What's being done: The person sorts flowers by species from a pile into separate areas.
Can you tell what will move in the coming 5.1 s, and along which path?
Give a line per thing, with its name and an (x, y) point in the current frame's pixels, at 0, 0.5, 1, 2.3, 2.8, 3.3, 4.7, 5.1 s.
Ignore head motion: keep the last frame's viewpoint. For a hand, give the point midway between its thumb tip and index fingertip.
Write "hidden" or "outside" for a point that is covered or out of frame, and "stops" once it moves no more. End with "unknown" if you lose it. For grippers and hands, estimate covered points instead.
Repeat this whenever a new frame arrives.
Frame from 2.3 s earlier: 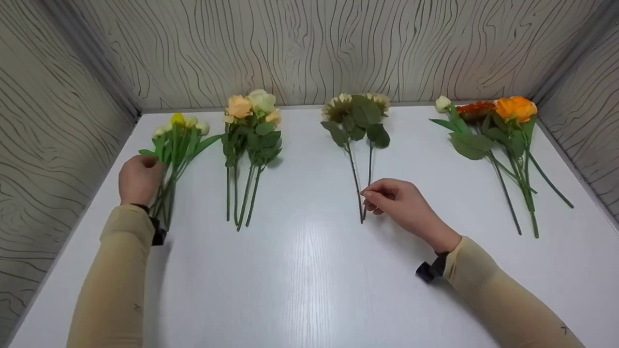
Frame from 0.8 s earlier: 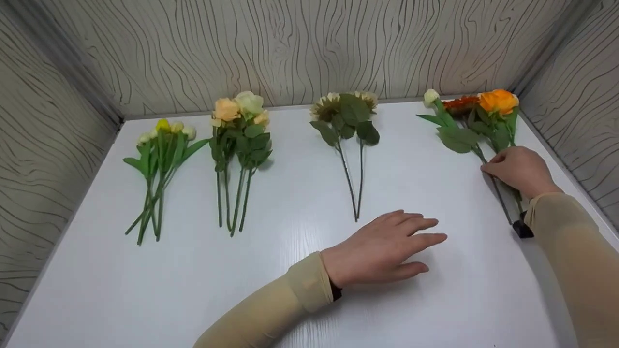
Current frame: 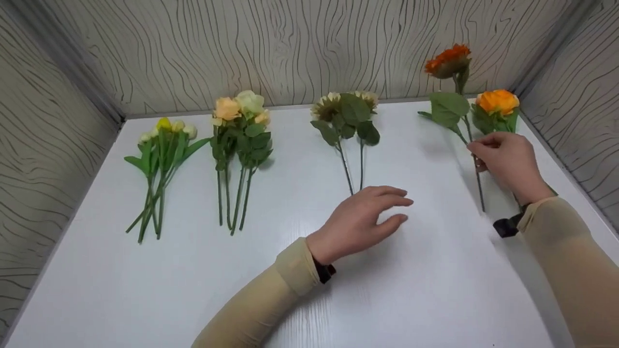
red-orange sunflower: (466, 121) (394, 112) (383, 115) (388, 138) stops
orange rose: (498, 124) (498, 124) (498, 124) (498, 124) (498, 124) hidden (421, 102) (382, 101)
left hand: (415, 219) (390, 201) (384, 204) (391, 210) (397, 218) (418, 249) (392, 205) (383, 206)
right hand: (471, 155) (397, 154) (383, 159) (391, 170) (429, 163) unknown

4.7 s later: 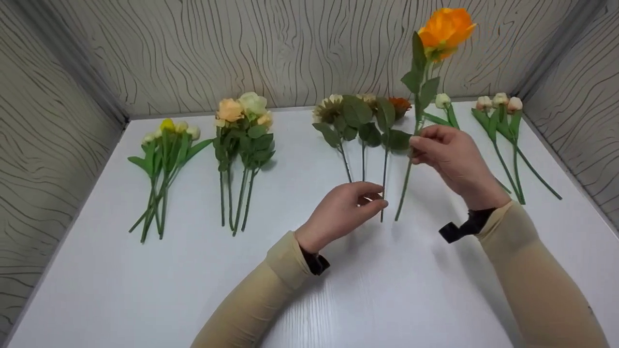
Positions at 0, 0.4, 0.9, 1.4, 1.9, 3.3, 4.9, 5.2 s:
orange rose: (421, 108) (380, 113) (377, 123) (328, 123) (253, 150) (252, 150) (256, 155) (256, 155)
left hand: (393, 207) (384, 208) (382, 204) (325, 192) (247, 195) (248, 195) (396, 223) (437, 239)
right hand: (419, 148) (384, 154) (382, 154) (377, 152) (374, 155) (371, 159) (482, 152) (519, 170)

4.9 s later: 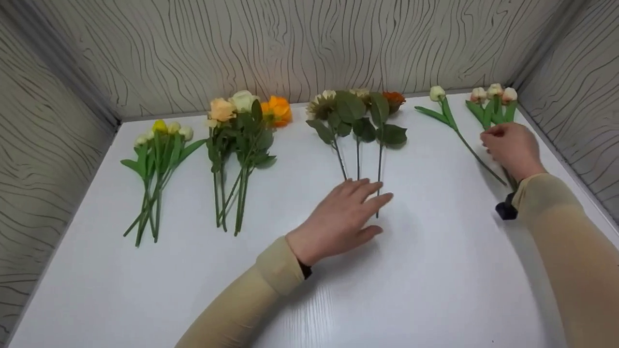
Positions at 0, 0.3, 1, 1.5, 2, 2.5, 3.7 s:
pink tulip: (507, 119) (507, 136) (464, 119) (408, 96) (377, 109) (375, 131) (163, 166)
left hand: (391, 219) (433, 234) (416, 218) (388, 184) (380, 194) (382, 187) (165, 201)
right hand: (477, 144) (515, 162) unknown

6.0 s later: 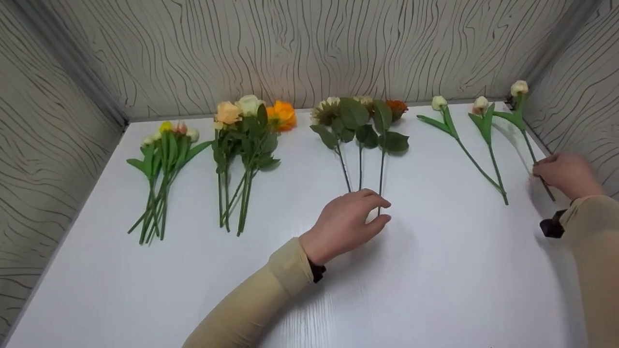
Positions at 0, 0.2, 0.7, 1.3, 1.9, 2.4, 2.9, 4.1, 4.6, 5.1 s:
white tulip: hidden (514, 113) (368, 111) (331, 125) (300, 121) (157, 142) (155, 176) stops
pale pink tulip: (490, 148) (490, 148) (490, 148) (490, 148) (490, 148) (490, 148) (490, 148) (492, 147) (497, 147) (479, 115)
left hand: (395, 220) (389, 206) (360, 164) (348, 163) (314, 153) (175, 165) (164, 192) (406, 218) (426, 236) (407, 202)

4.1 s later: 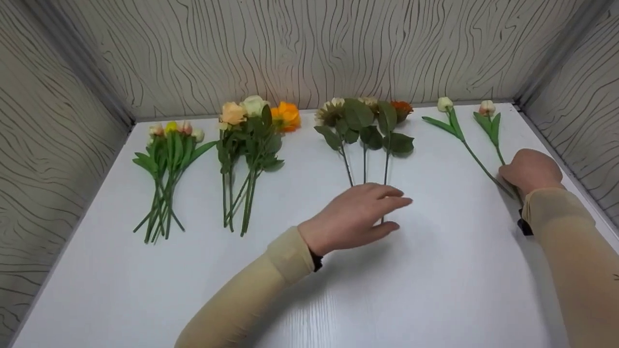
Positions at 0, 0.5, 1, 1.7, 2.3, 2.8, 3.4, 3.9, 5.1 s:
pale pink tulip: (498, 150) (504, 150) (485, 118) (341, 143) (334, 134) (278, 120) (161, 162) (167, 172) (167, 172)
left hand: (409, 221) (430, 239) (411, 205) (360, 158) (354, 152) (294, 142) (177, 171) (178, 180) (356, 185)
right hand: (520, 185) (527, 192) (496, 167) (371, 198) (359, 211) (355, 213) (355, 216) (354, 218) (499, 179)

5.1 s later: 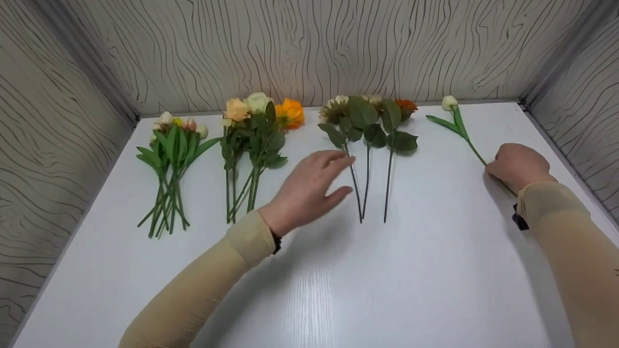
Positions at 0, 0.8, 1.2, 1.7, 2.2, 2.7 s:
cream white tulip: (468, 141) (478, 140) (462, 130) (440, 116) (340, 144) hidden
left hand: (360, 182) (436, 238) (426, 233) (389, 191) (357, 166) unknown
right hand: (504, 178) (517, 185) unknown

